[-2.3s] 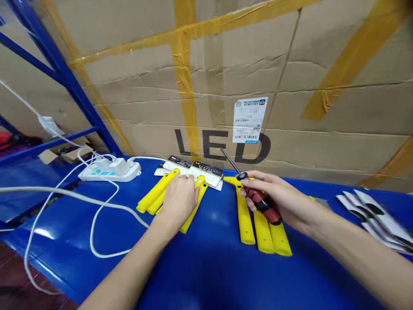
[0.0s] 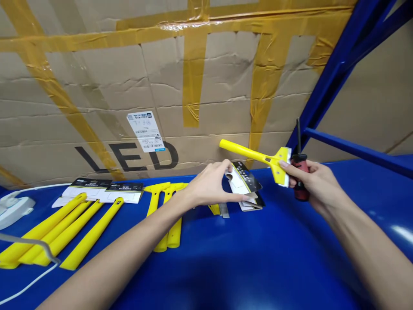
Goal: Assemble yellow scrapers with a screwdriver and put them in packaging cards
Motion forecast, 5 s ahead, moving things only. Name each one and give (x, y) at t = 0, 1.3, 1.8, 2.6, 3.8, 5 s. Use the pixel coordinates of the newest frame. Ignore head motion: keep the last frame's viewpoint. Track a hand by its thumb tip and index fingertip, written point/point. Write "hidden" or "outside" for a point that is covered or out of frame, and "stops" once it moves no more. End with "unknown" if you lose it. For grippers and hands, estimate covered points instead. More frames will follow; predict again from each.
red and black screwdriver: (300, 168) (239, 198) (253, 188) (247, 194) (242, 191) (243, 196)
yellow scraper: (257, 157) (170, 217) (163, 224) (161, 228) (165, 233) (162, 232)
black and white packaging card: (243, 180) (232, 198) stops
left hand: (251, 201)/(234, 176) (195, 209)/(197, 186) (185, 207)/(187, 189) (185, 209)/(184, 194) (187, 211)/(185, 194) (188, 208)/(180, 192)
right hand: (272, 164)/(288, 172) (227, 206)/(232, 192) (260, 183)/(261, 179) (250, 187)/(254, 186) (251, 190)/(249, 179) (251, 188)/(246, 177)

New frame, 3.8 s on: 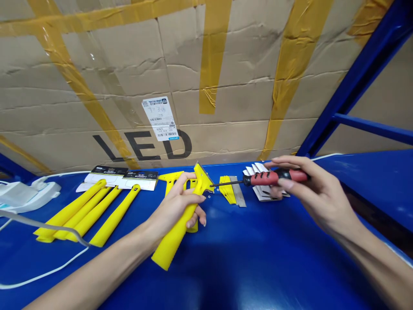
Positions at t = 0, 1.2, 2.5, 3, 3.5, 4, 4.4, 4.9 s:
left hand: (207, 197)/(202, 181) (208, 194)/(197, 179) (203, 194)/(196, 178) (204, 192)/(195, 176) (203, 195)/(196, 179) (205, 196)/(199, 182) (211, 200)/(202, 177) (211, 200)/(202, 182)
right hand: (277, 177)/(272, 166) (276, 175)/(268, 165) (276, 177)/(275, 158) (274, 180)/(276, 156) (269, 183)/(272, 163) (283, 172)/(288, 164) (278, 176)/(282, 167) (280, 175)/(274, 168)

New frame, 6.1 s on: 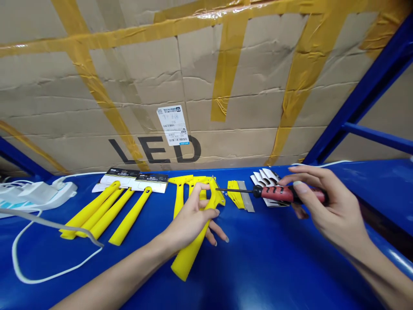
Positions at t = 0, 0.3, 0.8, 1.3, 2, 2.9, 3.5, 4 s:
red and black screwdriver: (274, 193) (279, 189) (279, 193) (277, 188) (279, 190) (278, 191) (281, 190) (283, 193)
right hand: (293, 184)/(293, 172) (293, 181)/(298, 173) (294, 189)/(294, 180) (290, 188)/(290, 177) (293, 192)/(297, 173) (287, 190)/(288, 175) (293, 193)/(303, 167) (290, 193)/(305, 166)

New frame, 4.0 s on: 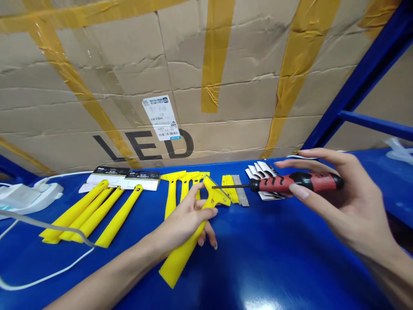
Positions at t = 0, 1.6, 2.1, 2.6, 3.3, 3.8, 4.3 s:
red and black screwdriver: (276, 184) (241, 200) (256, 196) (257, 205) (263, 189) (231, 184) (249, 182)
yellow scraper: (192, 234) (196, 201) hidden hidden (188, 192) (186, 194) hidden
yellow scraper clamp plate: hidden (218, 185) hidden hidden (212, 180) (214, 180) (231, 170)
metal scraper blade: hidden (223, 181) hidden hidden (217, 177) (218, 178) (233, 166)
left hand: (217, 207)/(204, 184) (204, 201)/(216, 196) unknown
right hand: (285, 184)/(300, 154) (240, 205)/(235, 190) (250, 200)/(243, 184) (256, 211)/(241, 195) (242, 194)/(250, 195) (211, 197)/(234, 197) (229, 183)/(242, 189)

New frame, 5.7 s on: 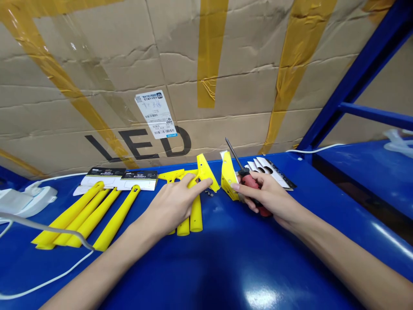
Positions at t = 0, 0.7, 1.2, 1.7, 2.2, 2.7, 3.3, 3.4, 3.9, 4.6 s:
red and black screwdriver: (248, 181) (242, 186) (234, 190) (238, 190) (265, 171) (247, 187) (246, 189) (247, 187) (253, 182) (226, 190)
yellow scraper: (184, 189) (154, 201) (158, 205) (159, 199) stops
yellow scraper clamp plate: (228, 171) (225, 178) (218, 184) (214, 183) (234, 179) (230, 184) stops
metal scraper blade: (228, 166) (223, 172) (214, 179) (215, 187) (252, 178) (238, 176) (238, 185) stops
left hand: (188, 191)/(209, 182) (164, 180)/(163, 167) (165, 181)/(167, 175) (215, 183)/(211, 186) (235, 173)/(234, 178) (224, 175)/(223, 179) (210, 191)/(202, 182) (216, 193)/(204, 180) (222, 195)/(213, 185) (156, 191)/(158, 184)
right hand: (229, 185)/(240, 189) (223, 192)/(235, 194) (214, 201)/(227, 203) (219, 201)/(231, 201) (258, 180)/(270, 183) (249, 197)/(260, 197) (243, 193)/(247, 192) (244, 192)/(246, 191) (250, 186)/(250, 184) (214, 195)/(218, 195)

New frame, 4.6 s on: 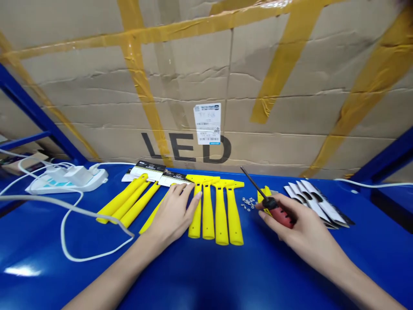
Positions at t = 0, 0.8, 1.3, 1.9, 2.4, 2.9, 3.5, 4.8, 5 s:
red and black screwdriver: (274, 208) (199, 178) (203, 179) (261, 197) (337, 199) (337, 203) (345, 204) outside outside
yellow scraper: (152, 217) (149, 207) (145, 191) (183, 213) (253, 208) (260, 214) (260, 214) (322, 172) (341, 166)
black and white packaging card: (176, 178) (175, 180) (164, 164) (204, 183) (279, 196) (285, 218) (285, 214) (259, 179) (288, 197)
left hand: (199, 193)/(196, 186) (167, 194)/(176, 183) (157, 183)/(167, 169) (205, 195)/(184, 173) (291, 214)/(279, 196) (299, 225)/(281, 217) (293, 203)/(280, 193) (268, 201)/(250, 183) (311, 217)/(281, 194)
right hand: (260, 210)/(261, 211) (196, 186)/(202, 183) (197, 186)/(205, 184) (258, 208)/(251, 187) (316, 190)/(300, 188) (304, 215)/(307, 209) (303, 211)/(311, 217) (359, 183)/(379, 196) (376, 181)/(400, 191)

